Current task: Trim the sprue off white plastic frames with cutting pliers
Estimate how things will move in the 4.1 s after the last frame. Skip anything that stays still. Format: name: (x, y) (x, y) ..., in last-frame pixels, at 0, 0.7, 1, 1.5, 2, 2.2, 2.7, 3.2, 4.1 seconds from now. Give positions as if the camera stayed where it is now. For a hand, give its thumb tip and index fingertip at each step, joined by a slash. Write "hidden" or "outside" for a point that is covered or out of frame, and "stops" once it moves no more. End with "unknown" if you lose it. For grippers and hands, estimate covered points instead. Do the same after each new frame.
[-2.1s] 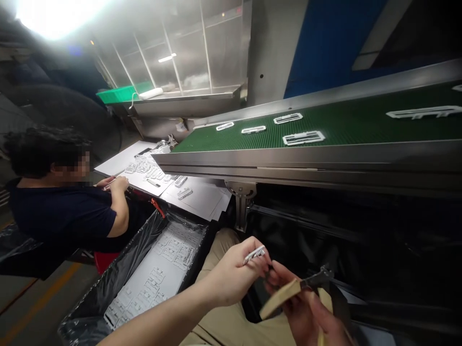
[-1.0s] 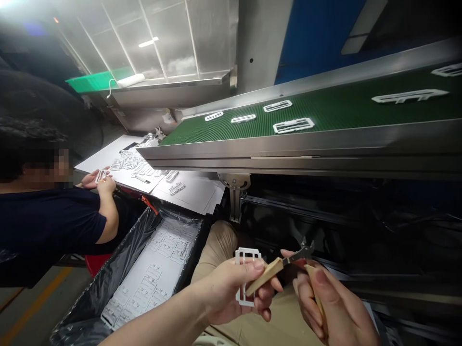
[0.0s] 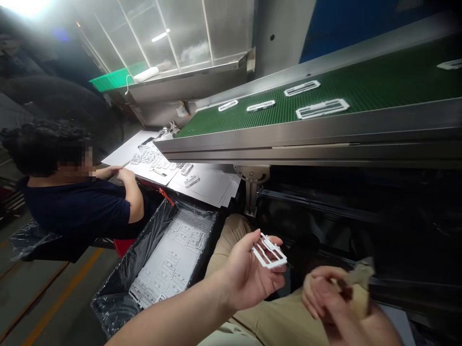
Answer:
cutting pliers with tan handles: (359, 284) (339, 281) (323, 291) (360, 314) (345, 299) (326, 290) (309, 288) (301, 277) (299, 272)
white plastic frame: (269, 252) (274, 258) (276, 275) (280, 272) (278, 269) (273, 263) (271, 261) (266, 254) (264, 253)
left hand: (263, 229)/(277, 243) (269, 255)/(279, 243) (290, 286)/(284, 271) (292, 291)/(301, 251) (290, 299)/(298, 251) (283, 289)/(291, 245) (278, 283)/(287, 243) (276, 269)/(279, 238) (257, 245)/(273, 257)
right hand: (316, 272)/(317, 288) (295, 266)/(304, 257) (295, 272)/(293, 265) (304, 282)/(308, 272) (306, 284)/(308, 267) (310, 288)/(304, 263) (300, 281)/(293, 256) (300, 277)/(286, 257) (292, 271)/(284, 251)

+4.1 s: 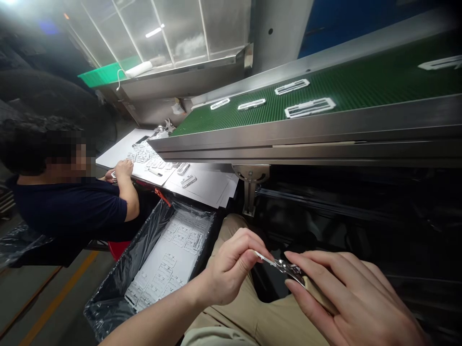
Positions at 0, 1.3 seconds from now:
cutting pliers with tan handles: (303, 280) (332, 272)
left hand: (258, 252)/(275, 263) (246, 244)/(257, 262)
right hand: (296, 278)/(286, 256) (327, 275)/(301, 260)

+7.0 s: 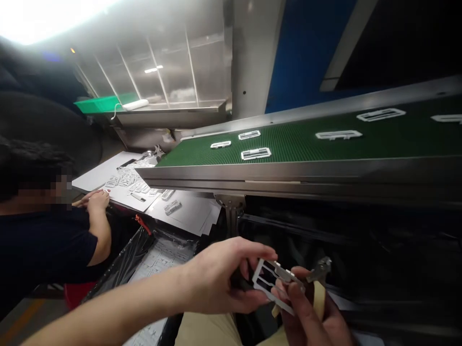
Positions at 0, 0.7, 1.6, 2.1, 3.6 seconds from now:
cutting pliers with tan handles: hidden (296, 323) (328, 341) (315, 318) (289, 305)
white plastic frame: (276, 285) (257, 299) (269, 312) (257, 294) (251, 279)
left hand: (273, 310)/(280, 254) (289, 328)/(260, 295) (275, 345)/(278, 286) (264, 317)/(266, 269) (250, 288)/(260, 273)

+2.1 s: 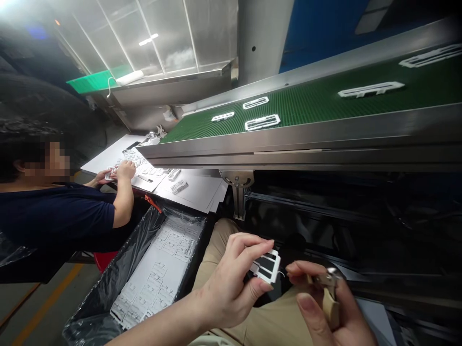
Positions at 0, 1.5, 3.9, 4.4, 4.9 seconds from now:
cutting pliers with tan handles: (330, 291) (301, 278) (303, 282) (304, 318) (303, 315)
white plastic frame: (266, 267) (260, 253) (267, 270) (256, 264) (257, 264)
left hand: (274, 288)/(277, 243) (259, 261)/(270, 247) (258, 275)/(281, 256) (267, 291)/(265, 237) (267, 291)/(265, 238)
right hand: (297, 288)/(296, 270) (282, 280)/(280, 260) (281, 270)/(278, 264) (278, 286)/(278, 280) (278, 281)/(277, 283)

